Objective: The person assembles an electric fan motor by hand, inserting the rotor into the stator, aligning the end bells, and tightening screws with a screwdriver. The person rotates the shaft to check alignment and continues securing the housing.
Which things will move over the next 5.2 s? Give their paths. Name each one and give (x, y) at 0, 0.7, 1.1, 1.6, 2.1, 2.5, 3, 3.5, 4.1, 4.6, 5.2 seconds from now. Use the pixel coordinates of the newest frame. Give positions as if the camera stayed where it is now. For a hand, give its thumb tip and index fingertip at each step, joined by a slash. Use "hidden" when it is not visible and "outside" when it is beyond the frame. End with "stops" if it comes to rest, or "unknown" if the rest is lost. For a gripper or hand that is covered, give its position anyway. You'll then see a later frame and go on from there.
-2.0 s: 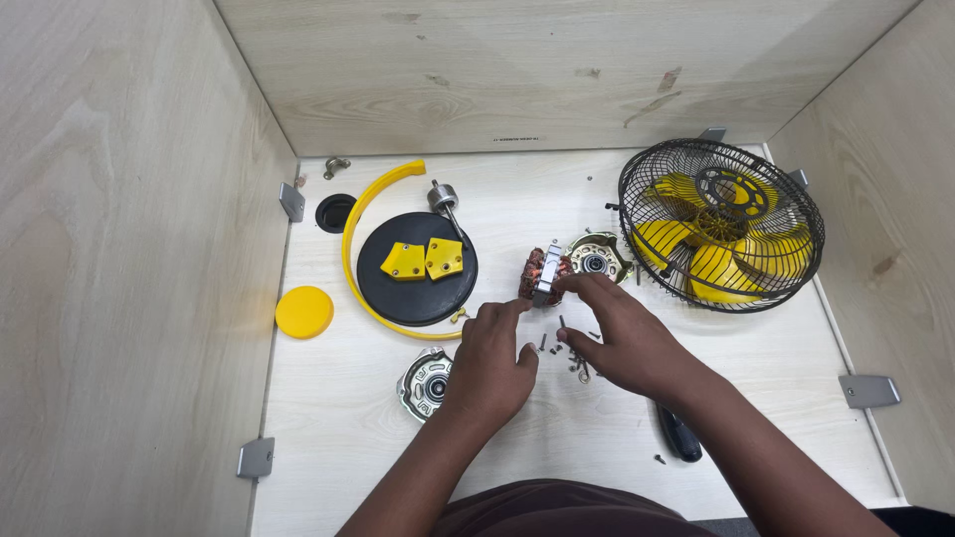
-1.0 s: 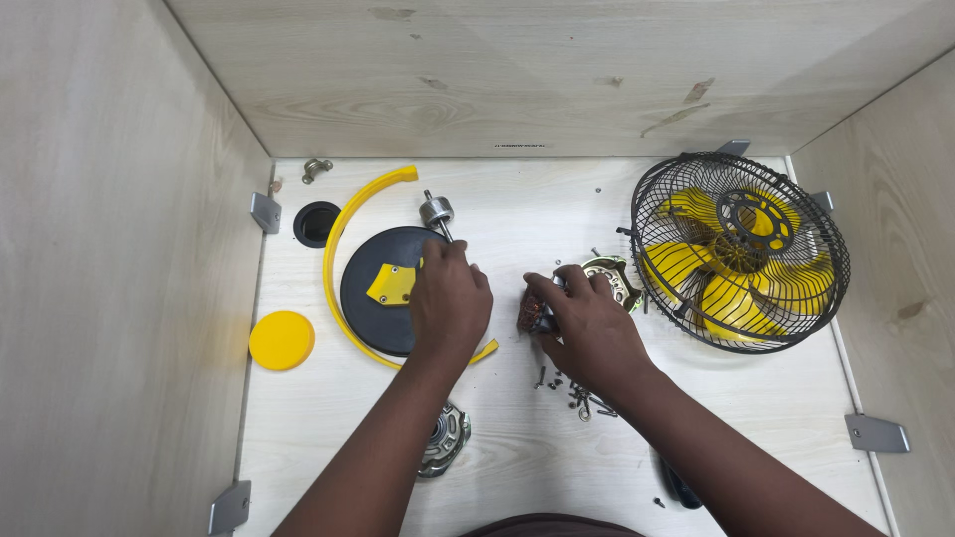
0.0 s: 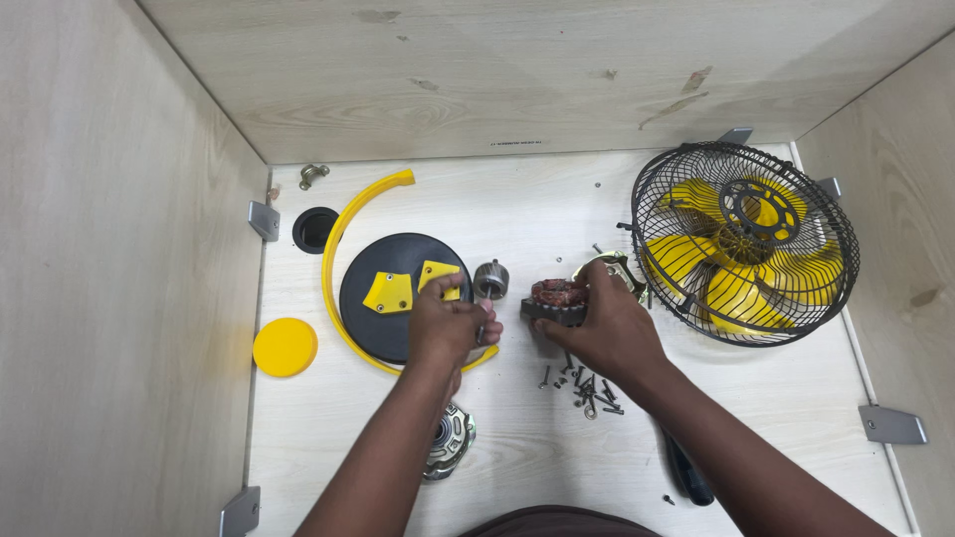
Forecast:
copper-wound motor stator: (555, 303) (546, 341) (550, 350) (590, 348) (597, 343) (589, 347) (584, 348) (564, 352) (527, 318) (534, 323) (537, 328)
metal rotor with shaft: (491, 280) (521, 332) (529, 346) (558, 344) (572, 348) (567, 349) (563, 353) (546, 354) (523, 310) (534, 317) hidden
metal front end bell: (621, 276) (621, 276) (621, 276) (621, 276) (621, 276) (621, 276) (621, 276) (621, 276) (604, 284) (596, 289) (561, 297)
left hand: (489, 303)/(463, 280) (485, 329)/(500, 320) (502, 346)/(516, 332) (526, 335)/(543, 342) (570, 346)/(551, 355) (564, 351)/(544, 361) (565, 353)/(545, 350) (599, 385)/(550, 325) (566, 339)/(507, 301) (563, 345)/(515, 286) (560, 349)/(517, 287)
right hand: (538, 328)/(578, 282) (538, 376)/(550, 323) (546, 386)/(553, 321) (592, 331)/(581, 309) (600, 287)/(571, 300) (591, 286)/(564, 304) (588, 288)/(554, 319) (588, 300)/(551, 323) (582, 333)/(592, 302) (643, 286)/(629, 282) (607, 303)/(580, 296)

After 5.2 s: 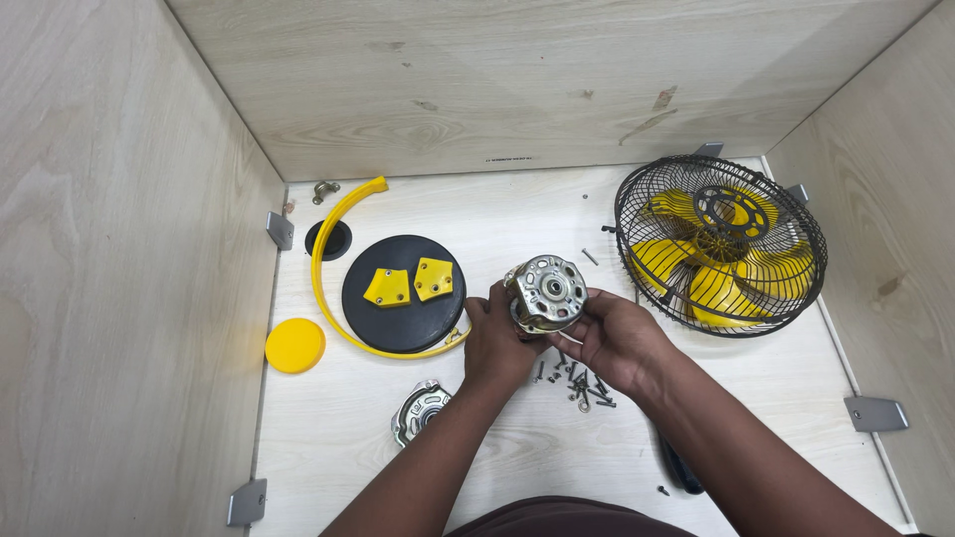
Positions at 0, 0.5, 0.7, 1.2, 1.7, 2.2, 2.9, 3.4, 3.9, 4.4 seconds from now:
metal rotor with shaft: hidden hidden hidden (533, 312) (526, 312) (534, 277) (534, 268) (554, 267) (564, 270) (563, 269)
metal front end bell: (549, 292) (538, 300) (534, 305) (527, 315) (525, 319) (546, 291) (549, 287) (558, 284) (566, 286) (566, 284)
left hand: (550, 342)/(509, 285) (550, 345)/(504, 282) (550, 353)/(501, 287) (520, 312)/(504, 290) (509, 309)/(507, 295) (525, 288)/(520, 260) (519, 268)/(529, 253) (540, 263)/(544, 243) (559, 276)/(547, 246) (555, 260)/(553, 236)
right hand: (592, 295)/(567, 290) (579, 304)/(562, 304) (570, 312)/(558, 313) (552, 319)/(549, 329) (554, 319)/(552, 322) (573, 276)/(581, 281) (569, 282)/(583, 281) (583, 280)/(575, 281) (599, 280)/(586, 281) (602, 276)/(596, 272)

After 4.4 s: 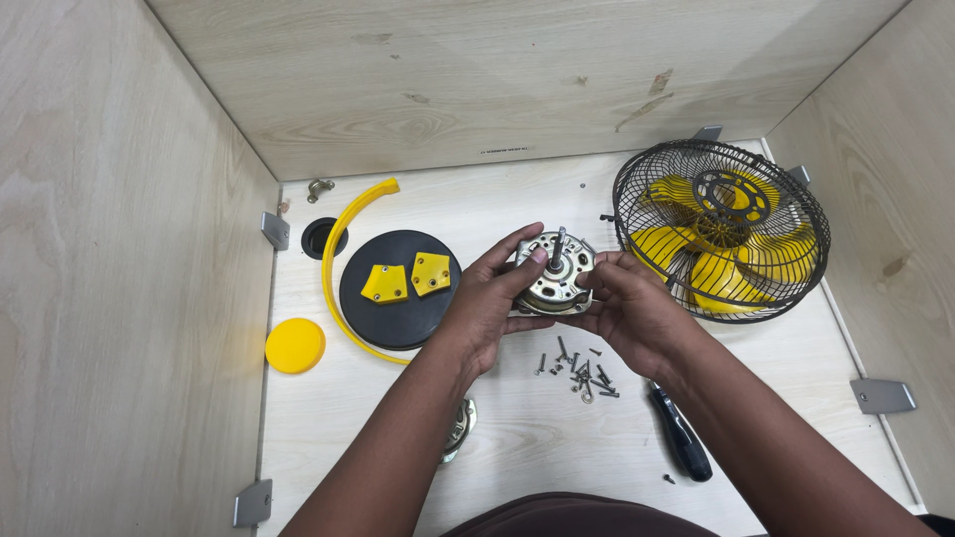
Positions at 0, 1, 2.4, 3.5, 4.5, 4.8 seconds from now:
copper-wound motor stator: hidden (530, 293) (528, 274) (540, 289) hidden hidden
metal rotor with shaft: (555, 261) (545, 229) (574, 206) (583, 220) (577, 243) (574, 236)
metal front end bell: (555, 274) (536, 256) (552, 241) (567, 249) (571, 265) (569, 260)
left hand: (546, 252)/(544, 228) (558, 310)/(526, 239) (570, 302)/(513, 212) (580, 312)/(538, 219) (534, 274)/(545, 223) (524, 245)/(545, 218)
right hand: (594, 266)/(589, 263) (583, 243)/(572, 251) (587, 257)/(592, 204) (586, 290)/(581, 211) (591, 319)/(584, 243) (607, 281)/(591, 216)

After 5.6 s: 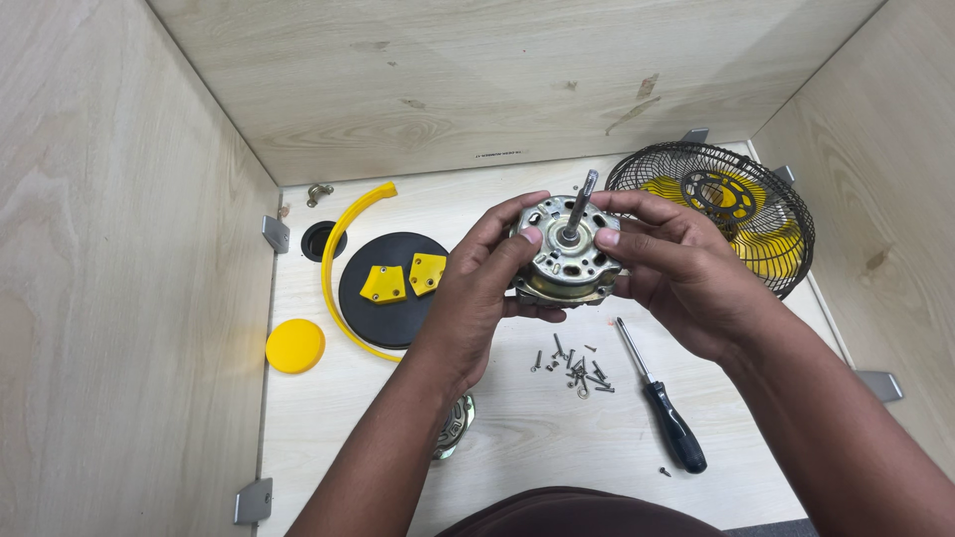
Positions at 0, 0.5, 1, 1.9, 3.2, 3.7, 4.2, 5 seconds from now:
copper-wound motor stator: hidden hidden hidden hidden hidden (568, 311) (564, 315) (514, 344)
metal rotor with shaft: (573, 225) (578, 225) (576, 235) (584, 209) (589, 297) (562, 311) (563, 313) (510, 341)
metal front end bell: (569, 249) (570, 249) (572, 254) (578, 239) (566, 279) (560, 318) (557, 344) (534, 364)
left hand: (533, 226)/(549, 198) (541, 229)/(552, 197) (546, 239)/(549, 203) (523, 219)/(556, 185) (565, 306)/(587, 253) (554, 385)/(571, 376) (542, 330)/(535, 290) (489, 324)/(498, 311)
right hand: (605, 233)/(588, 206) (614, 230)/(593, 205) (612, 235)/(595, 209) (609, 284)/(596, 182) (629, 223)/(579, 247) (588, 275)/(555, 280) (589, 291)/(601, 286) (589, 329)/(578, 320)

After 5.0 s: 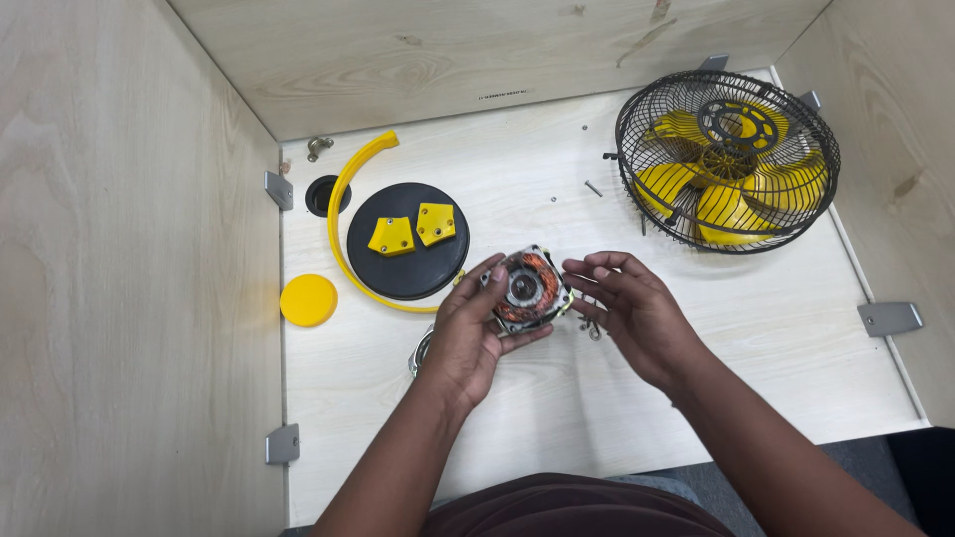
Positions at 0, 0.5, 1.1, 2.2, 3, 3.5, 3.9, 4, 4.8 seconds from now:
copper-wound motor stator: (527, 289) (477, 280) (464, 273) hidden hidden hidden (526, 268) (526, 268) hidden
metal rotor with shaft: (522, 286) (470, 278) (461, 272) hidden hidden hidden hidden hidden hidden
metal front end bell: (548, 309) (499, 304) (484, 298) hidden (536, 289) (528, 281) (533, 281) (533, 280) hidden
metal rear end bell: (424, 352) (424, 352) (460, 376) (535, 267) (524, 247) (514, 232) (515, 234) (515, 234) (527, 223)
left hand: (499, 270)/(508, 257) (440, 265)/(460, 254) (434, 254)/(445, 243) (488, 216)/(534, 253) (504, 208)/(518, 218) (495, 190)/(504, 193) (491, 193)/(520, 223) (491, 192)/(521, 222) (512, 183)/(514, 167)
right hand: (604, 271)/(592, 263) (523, 481)/(490, 434) (501, 396)/(482, 378) (559, 221)/(535, 230) (551, 210)/(533, 208) (547, 190)/(536, 223) (543, 185)/(536, 231) (545, 184)/(537, 229) (573, 193)/(551, 186)

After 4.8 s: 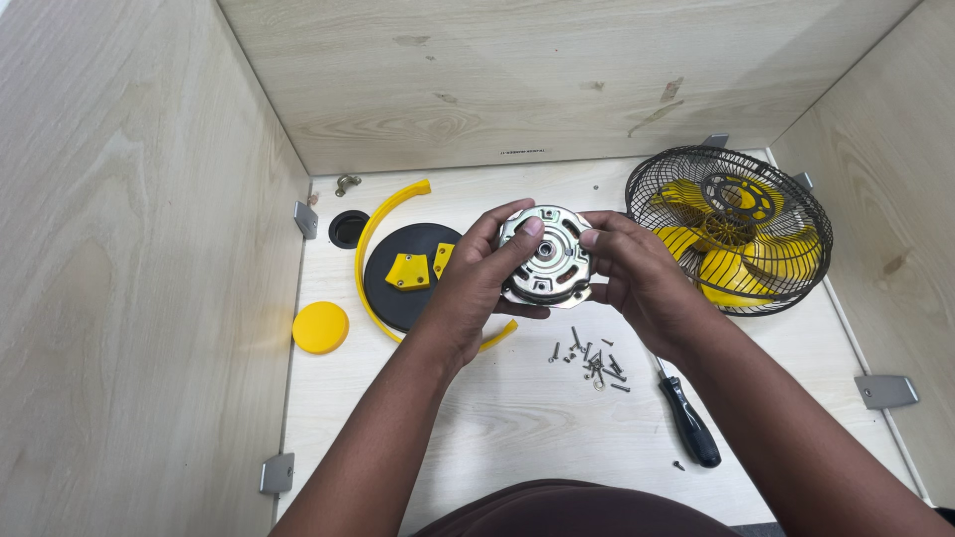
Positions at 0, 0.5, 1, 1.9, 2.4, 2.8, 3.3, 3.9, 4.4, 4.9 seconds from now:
copper-wound motor stator: hidden hidden hidden (553, 272) (562, 287) (508, 256) (469, 256) (471, 254) (493, 256) (511, 258)
metal rotor with shaft: hidden hidden hidden hidden hidden (555, 267) (529, 258) (540, 255) (551, 265) (566, 270)
metal front end bell: hidden hidden hidden (565, 283) (568, 303) (531, 261) (502, 259) (507, 255) (521, 259) (538, 262)
metal rear end bell: (546, 255) (552, 267) (556, 273) (519, 256) (534, 262) (483, 252) (450, 257) (453, 255) (468, 252) (486, 253)
left hand: (536, 219)/(535, 208) (544, 233)/(548, 226) (533, 246)/(528, 228) (482, 227)/(521, 235) (500, 231)/(533, 230) (482, 238)/(547, 248) (475, 238)/(519, 235) (475, 252)/(521, 241) (459, 243)/(525, 235) (475, 248)/(535, 244)
right hand: (587, 234)/(566, 228) (588, 250)/(572, 234) (595, 257)/(586, 237) (572, 279)/(541, 306) (566, 307)/(570, 330) (565, 264)/(567, 297) (561, 234)/(544, 292) (566, 234)/(578, 291) (583, 250)/(607, 299) (587, 280)/(602, 301)

